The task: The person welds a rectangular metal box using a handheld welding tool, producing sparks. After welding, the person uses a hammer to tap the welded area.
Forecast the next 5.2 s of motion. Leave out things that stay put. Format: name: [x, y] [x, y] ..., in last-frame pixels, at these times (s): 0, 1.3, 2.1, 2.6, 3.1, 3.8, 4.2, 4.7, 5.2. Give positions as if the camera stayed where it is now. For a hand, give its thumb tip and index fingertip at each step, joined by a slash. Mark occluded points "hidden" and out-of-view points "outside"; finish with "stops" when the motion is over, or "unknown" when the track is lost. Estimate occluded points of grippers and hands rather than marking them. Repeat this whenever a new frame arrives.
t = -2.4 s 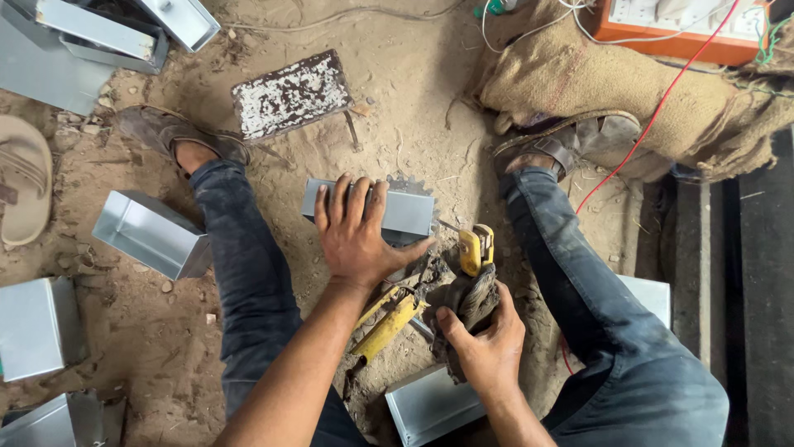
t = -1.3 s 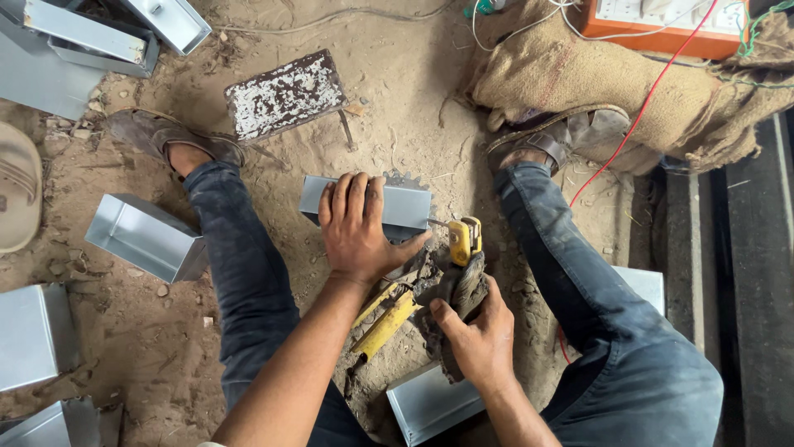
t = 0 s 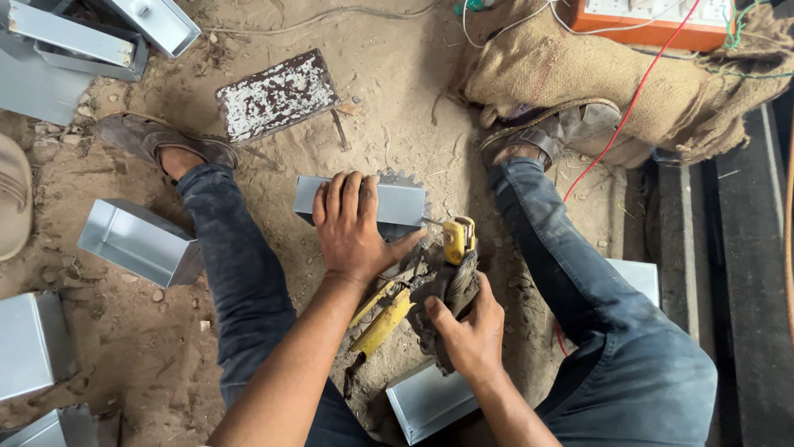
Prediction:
yellow welding electrode holder: [459, 267] [470, 264] [459, 264] [476, 261] [481, 268] [468, 264] [459, 263] stops
left hand: [423, 228]/[370, 175] [422, 227]/[372, 176] [423, 228]/[372, 173] [423, 229]/[372, 176] [422, 248]/[372, 176] [427, 236]/[381, 180] [433, 228]/[385, 179] stops
right hand: [429, 298]/[450, 279] [439, 294]/[455, 277] [430, 298]/[450, 279] [442, 293]/[454, 273] [449, 298]/[469, 276] [434, 294]/[459, 273] [428, 295]/[451, 274] [426, 295]/[447, 275] [429, 293]/[440, 279]

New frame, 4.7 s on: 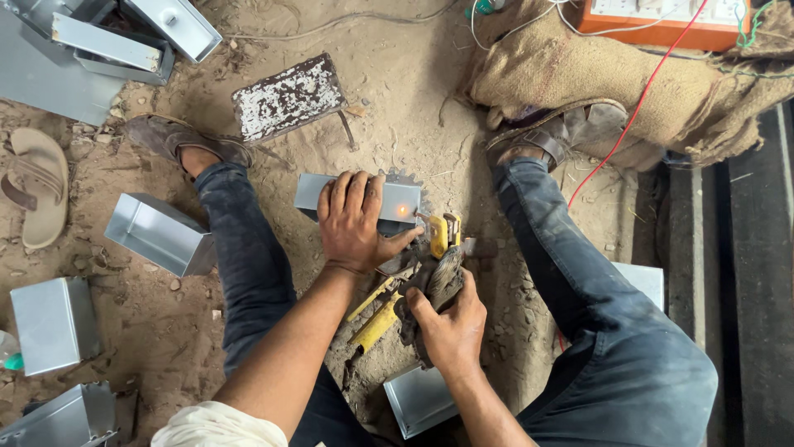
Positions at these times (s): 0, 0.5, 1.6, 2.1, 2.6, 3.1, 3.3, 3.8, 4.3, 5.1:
yellow welding electrode holder: [443, 261] [447, 263] [444, 263] [450, 262] [448, 263] [448, 265] [448, 264] [467, 265] [457, 264] hidden
right hand: [413, 290]/[437, 272] [418, 289]/[431, 277] [415, 294]/[436, 276] [420, 291]/[442, 271] [418, 292]/[438, 273] [420, 294]/[440, 272] [421, 297]/[439, 276] [432, 289]/[453, 271] [428, 291]/[444, 276] [432, 292]/[448, 277]

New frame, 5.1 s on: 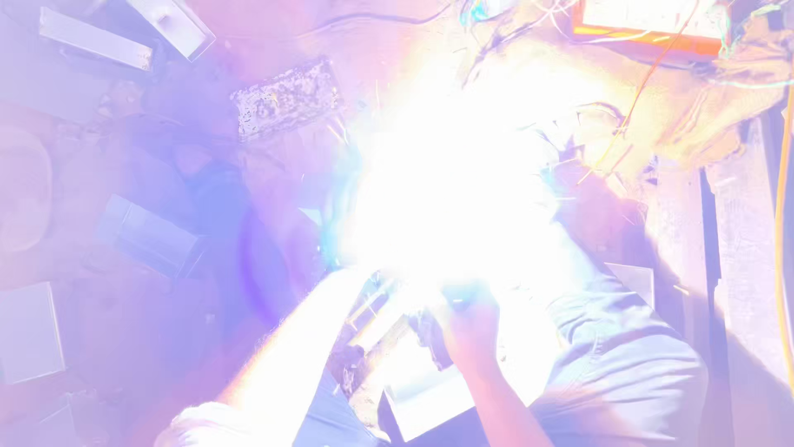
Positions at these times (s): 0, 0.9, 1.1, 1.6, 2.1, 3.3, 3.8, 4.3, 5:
left hand: [417, 230]/[381, 177] [423, 228]/[381, 177] [423, 235]/[382, 175] [389, 266]/[357, 211] [395, 274]/[366, 214] [394, 265]/[377, 215] [387, 266]/[374, 216] [388, 265]/[376, 217] [386, 260]/[370, 218]
right hand: [434, 293]/[449, 278] [439, 294]/[454, 281] [437, 294]/[453, 280] [448, 292]/[464, 274] [453, 295]/[464, 275] [455, 294]/[466, 273] [448, 291]/[460, 272] [453, 292]/[468, 272] [451, 297]/[462, 274]

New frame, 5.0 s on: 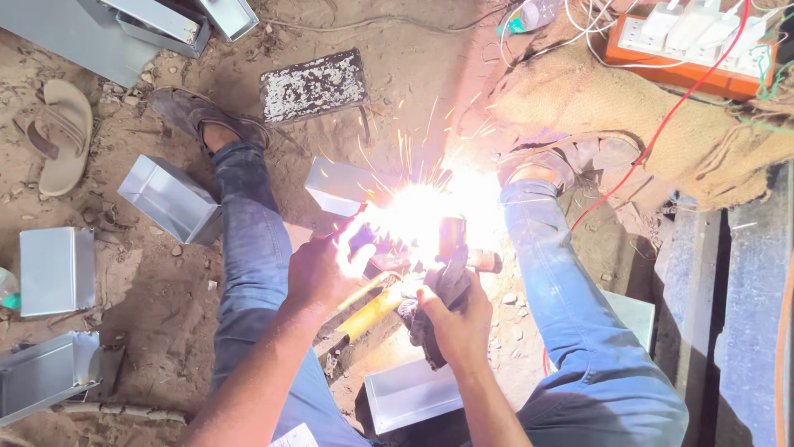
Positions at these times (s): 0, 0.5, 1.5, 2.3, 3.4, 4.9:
yellow welding electrode holder: [450, 260] [485, 260] [457, 262] [453, 264] [459, 258] [478, 265]
left hand: [370, 247]/[361, 205] [372, 249]/[369, 206] [355, 217]/[378, 174] [360, 201]/[346, 192] [336, 273]/[329, 269] [357, 228]/[361, 203]
right hand: [424, 290]/[439, 271] [452, 285]/[465, 271] [430, 290]/[447, 272] [428, 295]/[445, 272] [431, 284]/[446, 266] [448, 288]/[458, 274]

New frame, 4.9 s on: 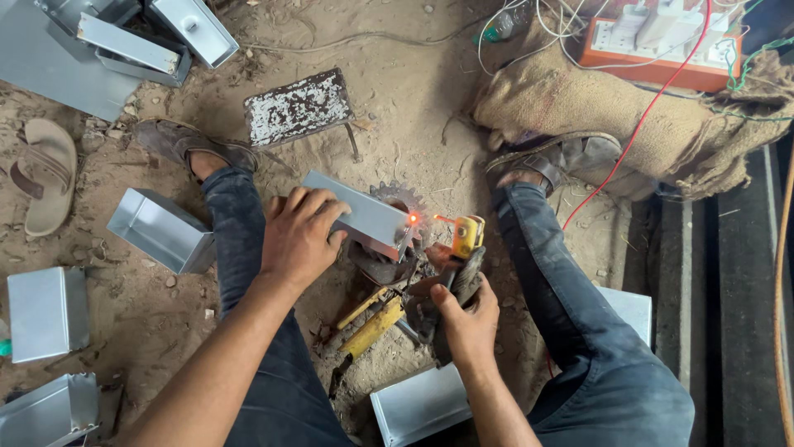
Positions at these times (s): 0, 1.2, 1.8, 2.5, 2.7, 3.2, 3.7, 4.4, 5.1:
rectangular sheet-metal box: [355, 215] [353, 211] [363, 206] [368, 208] [359, 229] [373, 227] stops
yellow welding electrode holder: [464, 261] [487, 254] [475, 259] [477, 259] [473, 259] [469, 257] [460, 263] stops
left hand: [343, 235]/[344, 210] [340, 237]/[342, 222] [349, 186]/[356, 185] [372, 235]/[375, 233] [365, 225]/[369, 214] [377, 218]/[378, 190] [382, 221]/[376, 159] stops
right hand: [437, 286]/[446, 272] [455, 275]/[465, 262] [446, 283]/[457, 274] [444, 281]/[458, 273] [441, 284]/[458, 275] [435, 284]/[458, 271] [432, 290]/[455, 272] stops

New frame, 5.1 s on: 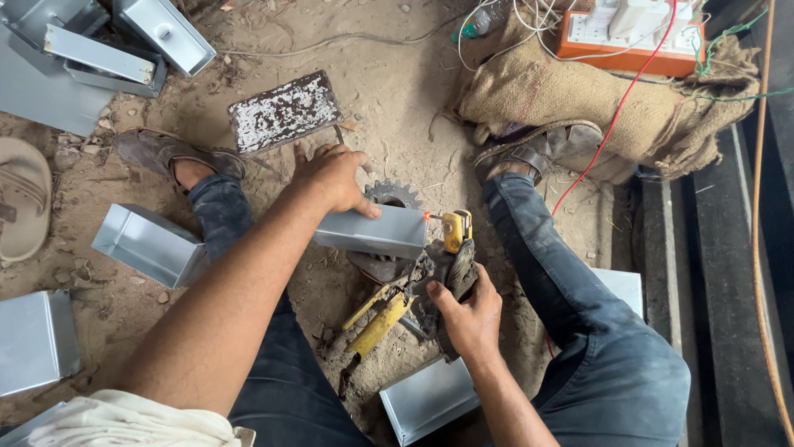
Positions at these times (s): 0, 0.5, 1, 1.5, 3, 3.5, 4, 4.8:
rectangular sheet-metal box: [368, 230] [369, 230] [369, 228] [368, 229] [365, 229] [367, 231] [362, 251] [382, 214]
yellow welding electrode holder: [457, 257] [470, 258] [455, 254] [457, 256] hidden [462, 281] [457, 281] [487, 271]
left hand: [377, 221]/[367, 163] [373, 220]/[367, 165] [375, 221]/[367, 166] [374, 222]/[370, 166] [370, 207]/[371, 170] [370, 220]/[367, 174] [361, 245]/[349, 218] [391, 195]/[374, 185]
right hand: [431, 284]/[449, 269] [440, 282]/[454, 267] [433, 281]/[448, 263] [431, 284]/[445, 270] [435, 284]/[446, 278] [435, 309]/[445, 299] [427, 309]/[445, 292] [451, 300]/[472, 284]

